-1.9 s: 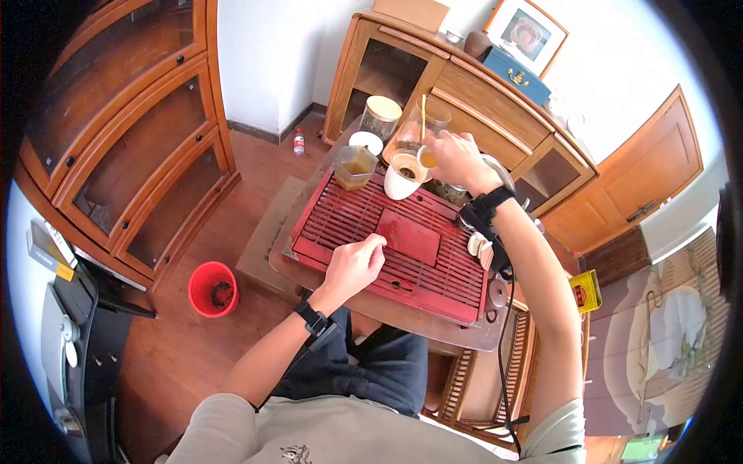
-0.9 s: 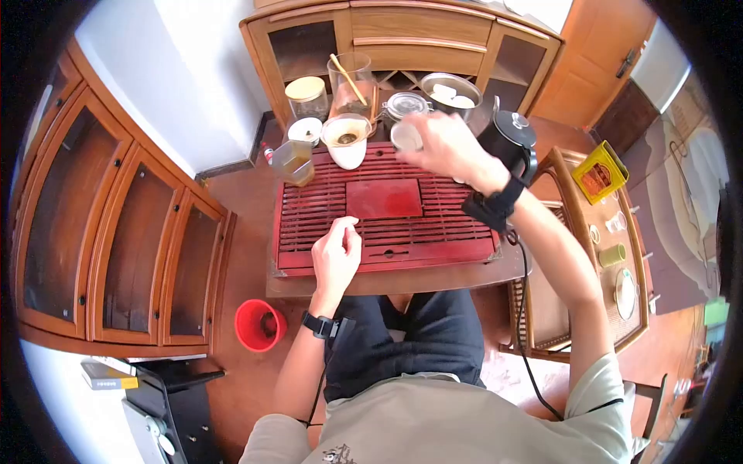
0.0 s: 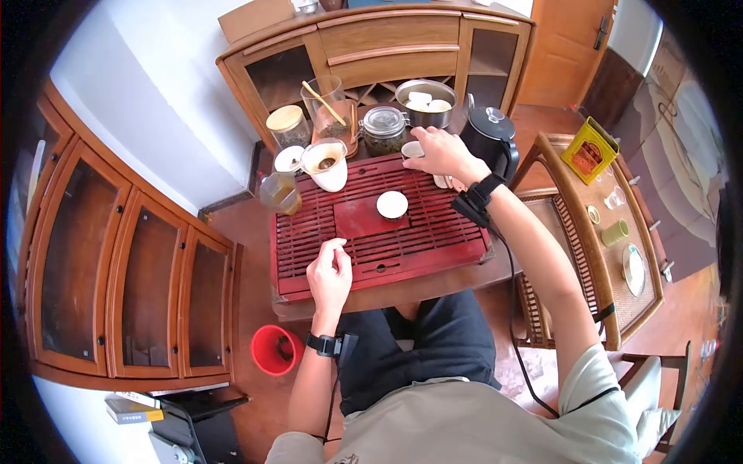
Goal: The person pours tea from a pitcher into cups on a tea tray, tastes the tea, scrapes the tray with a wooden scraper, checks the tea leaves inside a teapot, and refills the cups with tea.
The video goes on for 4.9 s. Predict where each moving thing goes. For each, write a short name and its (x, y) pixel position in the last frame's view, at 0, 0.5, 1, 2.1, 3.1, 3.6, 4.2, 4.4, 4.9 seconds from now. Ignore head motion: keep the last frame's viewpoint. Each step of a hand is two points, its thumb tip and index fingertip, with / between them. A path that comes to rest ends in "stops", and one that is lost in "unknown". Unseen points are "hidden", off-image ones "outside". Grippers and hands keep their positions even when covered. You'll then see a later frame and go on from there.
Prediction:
small teacup, dark outside and white inside: (413, 152) (412, 150) (361, 178) (351, 214) stops
faceted glass tea pitcher: (281, 194) (281, 194) (281, 194) (281, 194) (268, 178) (279, 151) (291, 145) (292, 140) (292, 135)
left hand: (339, 250)/(341, 240) (339, 249)/(342, 241) (338, 249)/(341, 241) (273, 182)/(254, 165) (278, 182)/(246, 153) (290, 163)/(265, 117) (300, 165)/(285, 105) (297, 161)/(289, 100) (293, 158)/(290, 93)
right hand: (410, 163)/(418, 137) (405, 161)/(410, 135) (354, 194)/(358, 160) (408, 174)/(407, 185) stops

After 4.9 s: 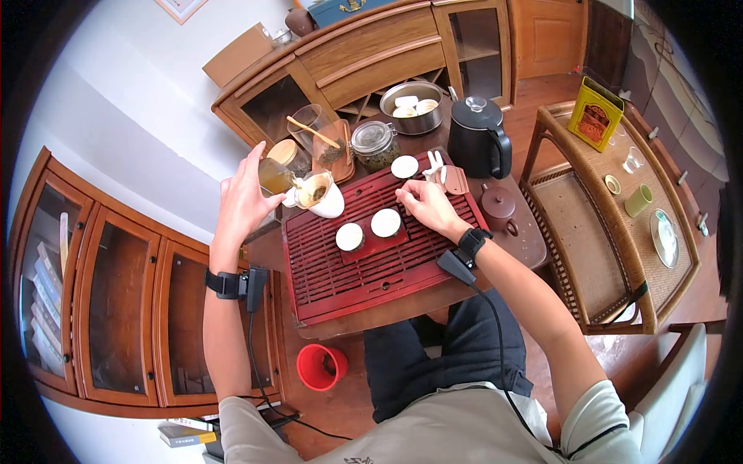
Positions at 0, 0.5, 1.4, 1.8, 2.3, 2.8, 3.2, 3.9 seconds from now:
faceted glass tea pitcher: (274, 179) (256, 187) (302, 254) stops
left hand: (280, 199)/(261, 142) (266, 186)/(228, 158) (317, 256)/(273, 245) (314, 256)/(269, 246) (317, 258)/(271, 248) (320, 260)/(273, 248) (320, 261)/(276, 248) (312, 263)/(258, 249)

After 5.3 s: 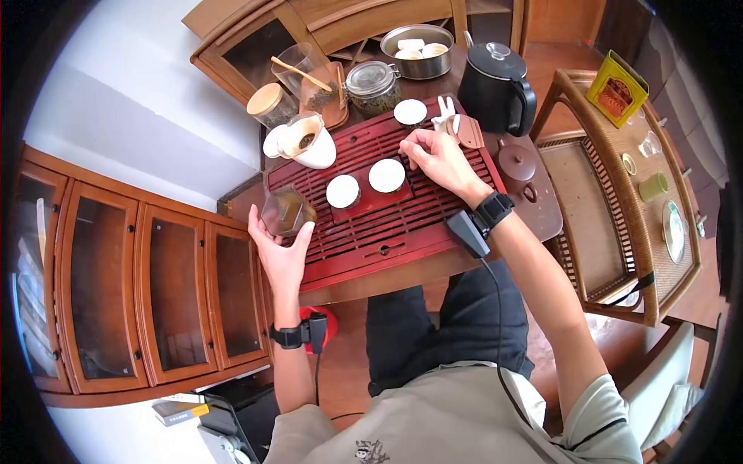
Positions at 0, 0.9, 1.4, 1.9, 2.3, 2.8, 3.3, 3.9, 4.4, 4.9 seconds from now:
faceted glass tea pitcher: (288, 212) (250, 148) (258, 141) (261, 129) (263, 124) (217, 136) (263, 180) (266, 173) (273, 178) (273, 178)
clear glass tea strainer: (303, 137) (303, 137) (303, 137) (303, 137) (303, 137) (303, 137) (303, 137) (303, 137) (304, 135) (278, 121)
left hand: (307, 223)/(255, 205) (262, 150)/(234, 120) (272, 146)/(246, 112) (271, 149)/(253, 92) (263, 149)/(259, 83) (233, 140)/(183, 121) (276, 178)/(231, 171) (284, 173)/(234, 165) (323, 150)/(286, 106) (300, 134)/(258, 93)

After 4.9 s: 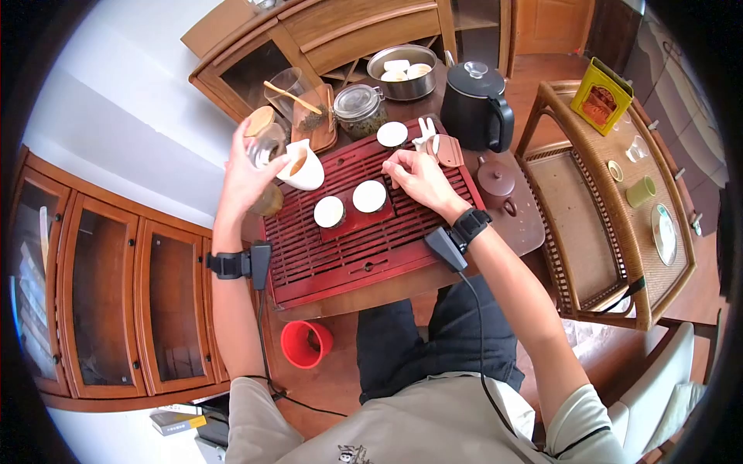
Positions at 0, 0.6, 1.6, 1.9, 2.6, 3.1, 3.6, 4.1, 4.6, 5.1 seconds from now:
clear glass tea strainer: (268, 146) (254, 189) (249, 193) stops
white ceramic pitcher: (302, 168) (302, 168) (302, 168) (302, 168) (302, 168) (302, 168) (299, 168) (310, 168) (306, 169) (316, 164)
left hand: (288, 159)/(250, 119) (270, 197)/(234, 166) (289, 241)/(301, 243) (280, 244)/(300, 249) (293, 246)/(305, 250) stops
right hand: (386, 164)/(390, 176) (385, 164)/(389, 175) (384, 165)/(387, 176) (385, 166)/(387, 176) (385, 168)/(386, 178) (357, 149)/(360, 156) (285, 183)/(277, 138) (306, 183)/(285, 158) (307, 166)/(262, 145) (301, 188)/(306, 140)

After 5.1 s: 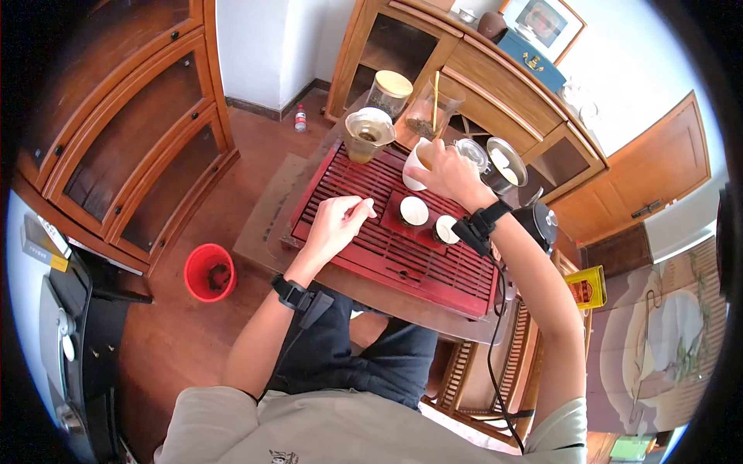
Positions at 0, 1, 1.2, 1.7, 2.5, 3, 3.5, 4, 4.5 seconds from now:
white ceramic pitcher: (420, 166) (503, 165) (511, 205) (479, 243) (487, 231) (484, 213) (458, 206) stops
right hand: (407, 172)/(439, 147) (497, 171)/(515, 130) (507, 219)/(513, 175) (477, 262)/(476, 224) (485, 248)/(492, 216) (485, 234)/(480, 192) (460, 226)/(457, 187) (471, 225)/(464, 187) (470, 226)/(464, 187)

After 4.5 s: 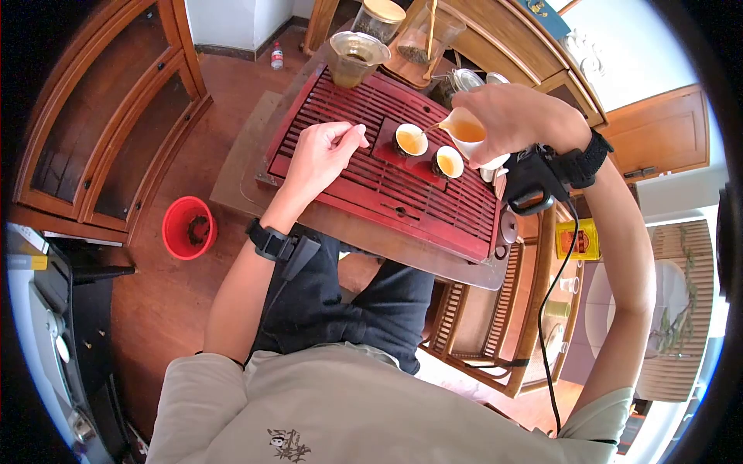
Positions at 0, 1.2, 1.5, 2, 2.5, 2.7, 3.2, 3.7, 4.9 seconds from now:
white ceramic pitcher: (469, 135) (415, 88) (421, 88) stops
left hand: (361, 128)/(359, 147) (361, 131)/(359, 146) (360, 131)/(359, 148) (362, 128)/(363, 144) (360, 127)/(362, 144) (360, 128)/(363, 144) (369, 103)/(372, 122) (415, 137)/(420, 109) (403, 159)/(403, 123)
right hand: (480, 160)/(472, 115) (397, 94)/(435, 69) (420, 84)/(449, 51) (484, 161)/(491, 143) (527, 122)/(516, 113) (522, 126)/(508, 120) (516, 127)/(502, 147) (516, 124)/(501, 149) (509, 126)/(499, 150)

